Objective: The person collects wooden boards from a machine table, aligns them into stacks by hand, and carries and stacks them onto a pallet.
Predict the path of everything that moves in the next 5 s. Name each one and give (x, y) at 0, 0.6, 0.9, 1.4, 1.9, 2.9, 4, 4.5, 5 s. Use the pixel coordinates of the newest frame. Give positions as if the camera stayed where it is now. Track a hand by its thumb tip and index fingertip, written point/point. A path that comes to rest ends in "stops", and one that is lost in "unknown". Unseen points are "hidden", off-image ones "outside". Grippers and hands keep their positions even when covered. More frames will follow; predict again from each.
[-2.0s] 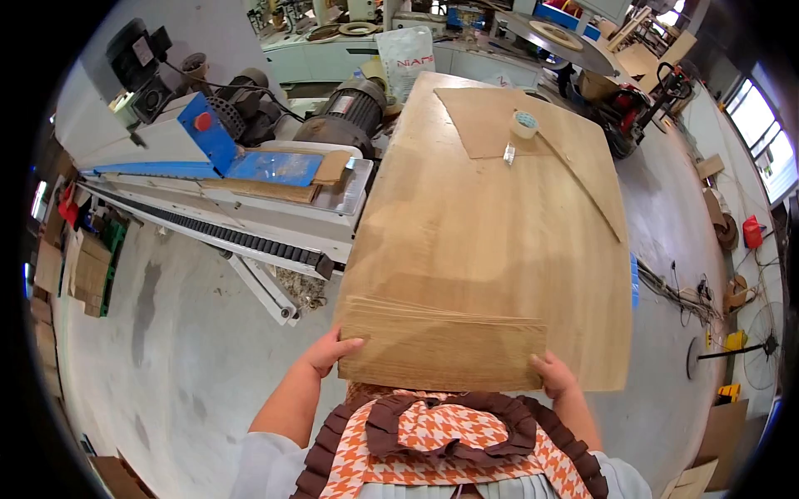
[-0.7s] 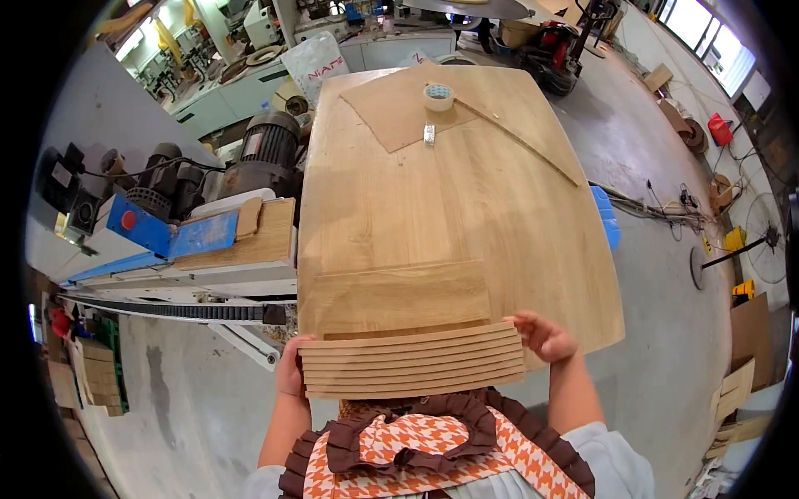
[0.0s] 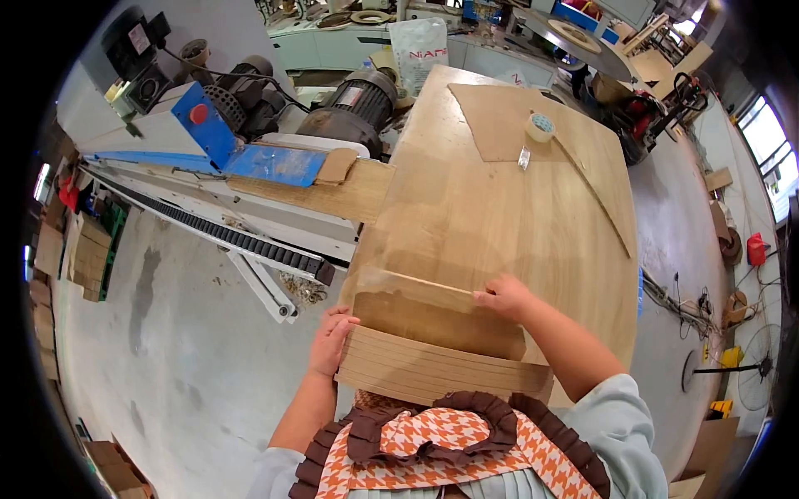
stack of narrow wooden boards: (439, 372) (455, 376) (446, 374) (451, 372) (448, 373) (252, 498) outside outside outside
single narrow wooden board: (431, 294) (476, 348) hidden hidden hidden hidden hidden hidden hidden
left hand: (343, 323)/(353, 320) (341, 320)/(381, 318) (347, 325)/(368, 307) (329, 323)/(351, 315) (338, 328)/(359, 317) outside outside (431, 485)/(425, 485) (439, 481)/(435, 481)
right hand: (477, 300)/(490, 296) (567, 373)/(550, 353) unknown

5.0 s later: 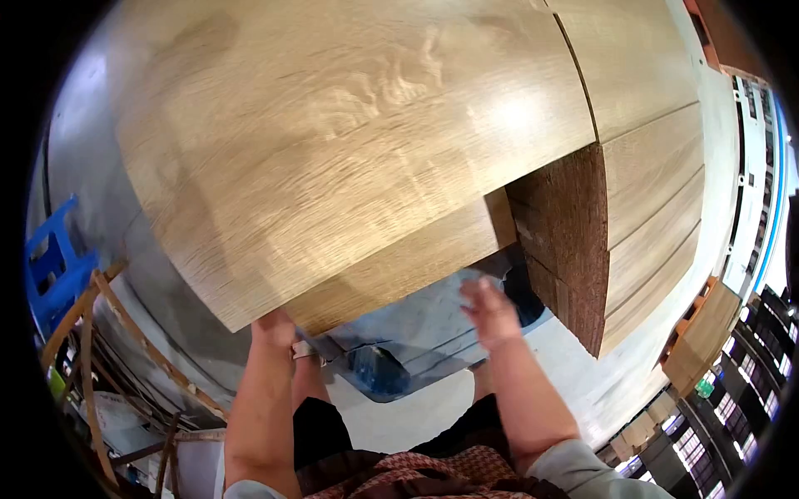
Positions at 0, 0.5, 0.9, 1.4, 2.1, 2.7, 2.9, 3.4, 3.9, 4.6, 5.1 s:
stack of narrow wooden boards: (402, 266) (404, 253) (398, 238) (405, 217) (405, 217) (405, 217) hidden hidden hidden hidden hidden
left hand: (255, 284)/(275, 268) (312, 271)/(309, 259) (310, 268)/(314, 253) (339, 422)/(301, 398) outside outside outside outside outside outside outside
right hand: (482, 281)/(474, 278) (460, 223)/(457, 212) (455, 223)/(454, 213) (531, 420)/(546, 410) (570, 469)/(571, 463) outside (290, 488)/(289, 478) unknown

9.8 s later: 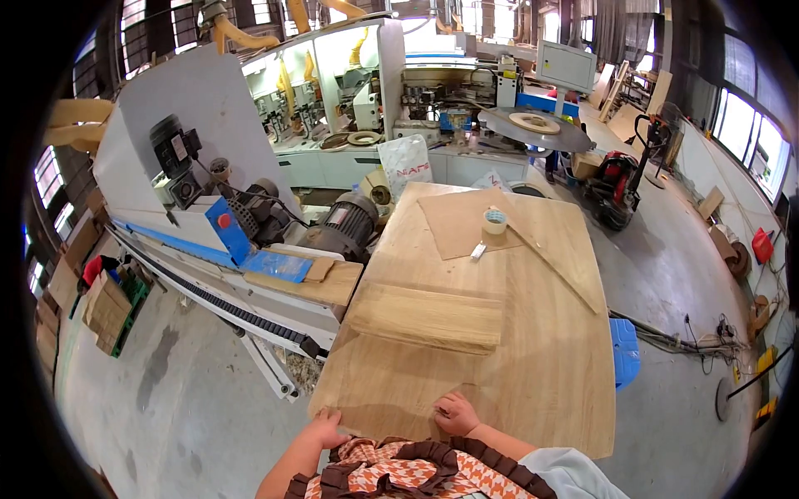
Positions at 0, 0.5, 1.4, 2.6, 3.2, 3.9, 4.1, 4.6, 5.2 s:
right hand: (437, 414)/(437, 408) (437, 415)/(436, 407) (436, 414)/(436, 407) (437, 415)/(436, 407) (437, 413)/(436, 408) (518, 340)/(523, 334) (504, 330)/(506, 325) (492, 332)/(502, 325) (496, 332)/(499, 322)

